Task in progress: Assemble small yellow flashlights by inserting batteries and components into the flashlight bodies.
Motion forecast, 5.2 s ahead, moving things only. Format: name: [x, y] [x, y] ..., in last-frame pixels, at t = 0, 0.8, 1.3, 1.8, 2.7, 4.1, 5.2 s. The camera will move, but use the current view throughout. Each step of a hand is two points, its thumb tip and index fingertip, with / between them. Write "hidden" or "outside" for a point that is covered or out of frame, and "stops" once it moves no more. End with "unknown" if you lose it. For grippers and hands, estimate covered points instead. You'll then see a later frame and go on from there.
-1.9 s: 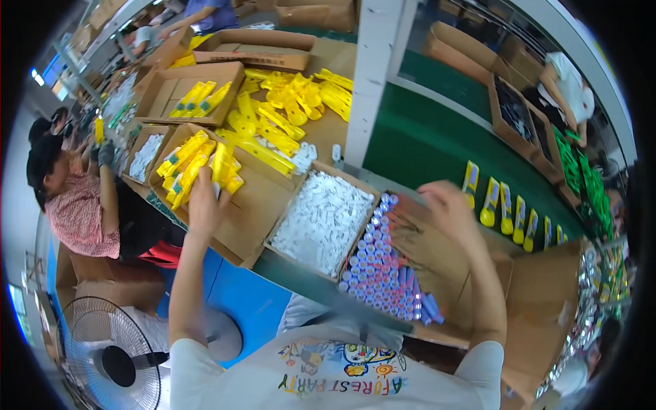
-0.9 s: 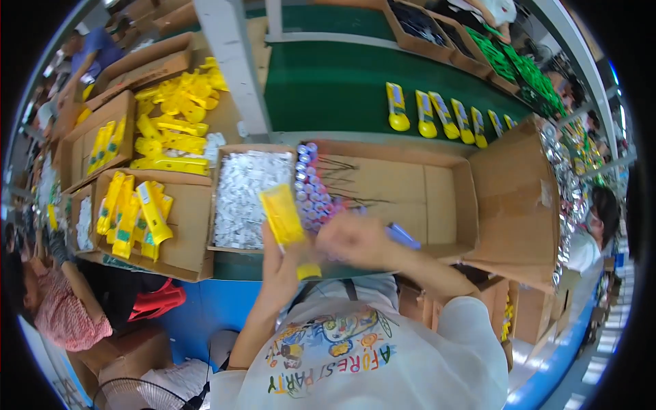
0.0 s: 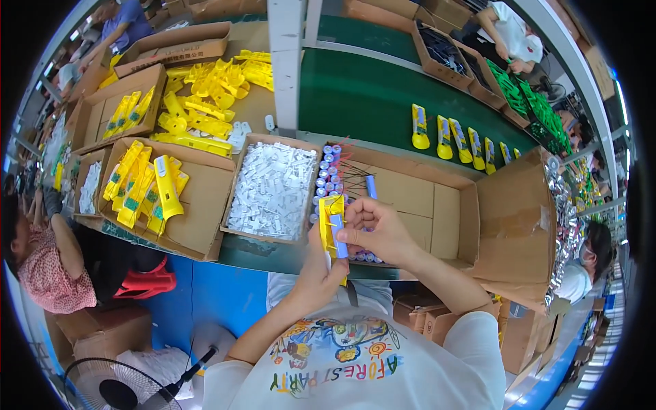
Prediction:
yellow flashlight body: [332, 234] [255, 244] [287, 238] [293, 238] [410, 125] [422, 123] [422, 123]
yellow flashlight body: [167, 187] [167, 187] [167, 187] [167, 187] [165, 181] [295, 213] [332, 224]
purple battery: [338, 236] [246, 234] [284, 228] [291, 232] [411, 119] [423, 117] [423, 117]
purple battery: hidden hidden hidden hidden hidden [376, 188] [353, 200]
left hand: [338, 256]/[329, 219] [257, 247]/[255, 235] [290, 246]/[285, 228] [300, 248]/[294, 225] [170, 196]/[150, 187] [293, 224]/[293, 200] [330, 238]/[328, 211]
right hand: [339, 237]/[348, 224] [281, 216]/[283, 208] [289, 207]/[274, 196] [288, 208]/[297, 203] [413, 95]/[411, 91] [317, 233]/[321, 229] [356, 200]/[353, 196]

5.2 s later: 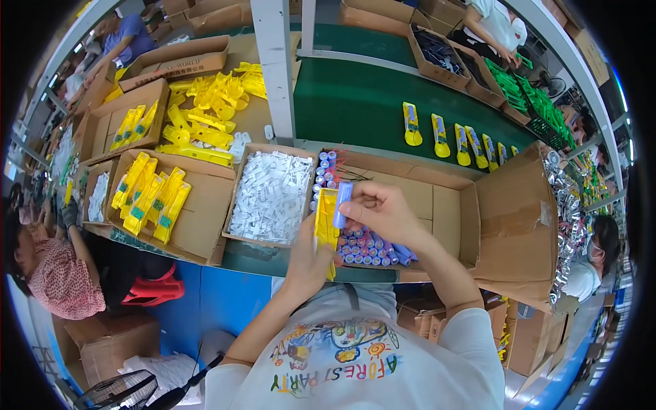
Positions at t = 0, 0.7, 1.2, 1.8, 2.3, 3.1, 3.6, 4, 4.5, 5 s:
yellow flashlight body: [327, 230] [320, 224] [263, 232] [246, 236] [269, 233] [299, 247] [390, 126] [415, 117] stops
purple battery: [342, 205] [331, 218] [260, 222] [241, 226] [264, 222] [291, 232] [389, 115] [414, 111] stops
left hand: [325, 244]/[322, 218] [331, 250]/[318, 219] [281, 239]/[275, 224] [258, 232]/[257, 217] [271, 232]/[267, 213] [288, 252]/[279, 218] [190, 212]/[178, 197] [168, 213]/[158, 198] [249, 207]/[254, 193] [293, 198]/[294, 188]
right hand: [346, 205]/[344, 202] [328, 222]/[340, 217] [280, 198]/[283, 191] [298, 203]/[291, 198] [300, 227]/[310, 218] [282, 195]/[286, 193] [390, 96]/[391, 96] [364, 117]/[361, 119] [319, 212]/[311, 199] [361, 243]/[358, 234]

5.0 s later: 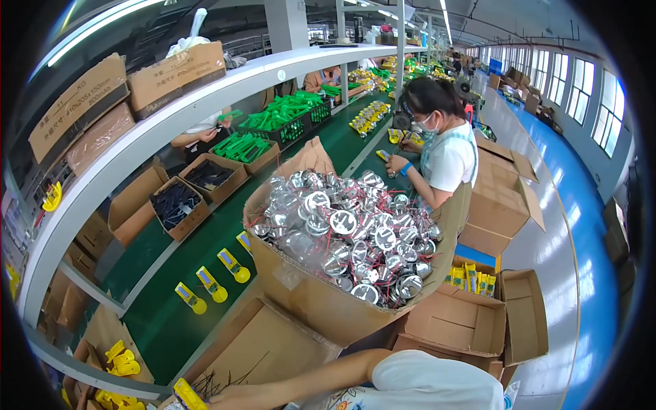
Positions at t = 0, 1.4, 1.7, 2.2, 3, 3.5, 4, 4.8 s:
yellow flashlight body: [192, 397] outside outside outside outside outside [199, 401] [172, 342]
purple battery: hidden hidden [194, 382] outside outside outside [191, 398] [165, 342]
right hand: outside [209, 380]/[206, 376] [201, 383]/[193, 376] outside outside outside [161, 347]/[149, 343] outside

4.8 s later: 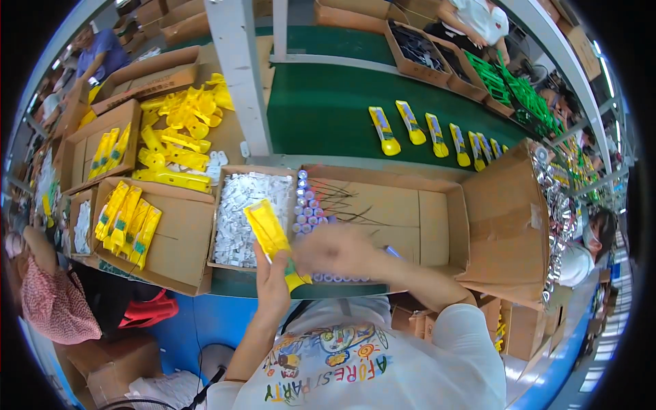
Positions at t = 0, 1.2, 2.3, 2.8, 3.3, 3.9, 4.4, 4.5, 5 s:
yellow flashlight body: [276, 243] [297, 256] [224, 277] [245, 265] [267, 253] [270, 260] [228, 274] [236, 273] [263, 265]
purple battery: hidden [289, 251] [207, 274] [235, 258] [260, 244] [262, 253] [212, 263] [220, 262] [256, 255]
small white plastic piece: hidden hidden hidden [241, 232] [263, 224] hidden hidden hidden hidden
left hand: [279, 250]/[271, 229] [307, 264]/[305, 249] [229, 275]/[230, 261] [257, 267]/[243, 245] [279, 259]/[269, 238] [277, 273]/[266, 250] [234, 272]/[232, 255] [244, 271]/[242, 253] [280, 268]/[272, 247]
right hand: [311, 259]/[308, 252] [298, 258]/[312, 249] [250, 226]/[257, 220] [254, 234]/[264, 234] [269, 228]/[289, 227] [298, 191]/[298, 188] [277, 216]/[276, 213] [275, 212]/[275, 208] [264, 219]/[256, 211]

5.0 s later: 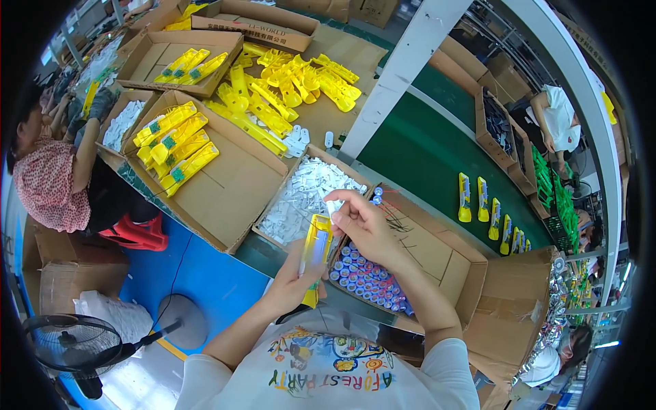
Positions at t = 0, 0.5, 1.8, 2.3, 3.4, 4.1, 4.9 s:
yellow flashlight body: [315, 258] [318, 254] [466, 195] [495, 211] stops
yellow flashlight body: hidden hidden [215, 166] [363, 231] [360, 282] [355, 268] [302, 254]
purple battery: [319, 247] [323, 249] [469, 190] [496, 206] stops
purple battery: hidden hidden hidden hidden [419, 296] [363, 269] [303, 242]
small white plastic piece: [334, 209] [325, 226] hidden hidden hidden hidden hidden
left hand: [323, 267]/[320, 243] [322, 268]/[318, 241] [216, 189]/[207, 167] [373, 242]/[379, 222] [366, 304]/[372, 281] [364, 295]/[363, 254] [313, 261]/[310, 245]
right hand: [334, 217]/[328, 205] [331, 227]/[344, 231] [453, 199]/[466, 193] [388, 275]/[377, 267] [419, 302]/[417, 287] [360, 266]/[377, 250] [335, 226]/[330, 219]

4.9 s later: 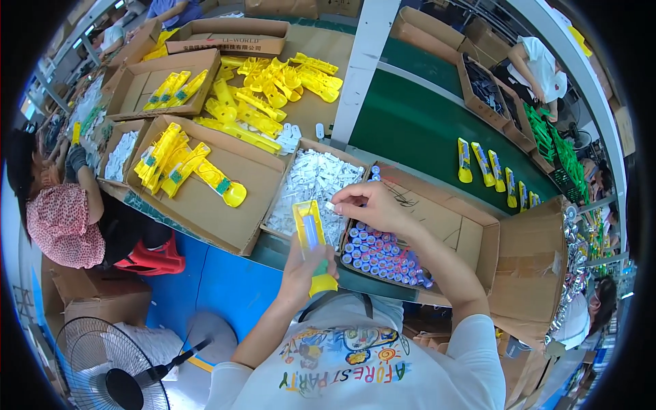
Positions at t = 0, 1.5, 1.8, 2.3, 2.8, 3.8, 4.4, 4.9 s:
yellow flashlight body: [313, 244] [456, 151] stops
yellow flashlight body: [218, 181] [220, 180] [272, 191] [347, 232] [389, 257] [299, 244] [322, 242] [332, 234]
purple battery: [311, 232] [460, 144] [458, 150] stops
purple battery: hidden hidden hidden [449, 264] [420, 250] [296, 235] [320, 228] [334, 224]
left hand: [323, 247]/[318, 233] [219, 177]/[203, 175] [301, 215]/[281, 190] [348, 251]/[340, 221] [387, 276]/[385, 242] [304, 255]/[297, 229] [323, 242]/[322, 225] [338, 243]/[332, 220]
right hand: [338, 210]/[333, 205] [462, 128]/[460, 125] [396, 166]/[391, 160] [354, 261]/[359, 258] [420, 255]/[421, 250] [333, 208]/[332, 204] [333, 201]/[331, 195] [341, 209]/[345, 175]

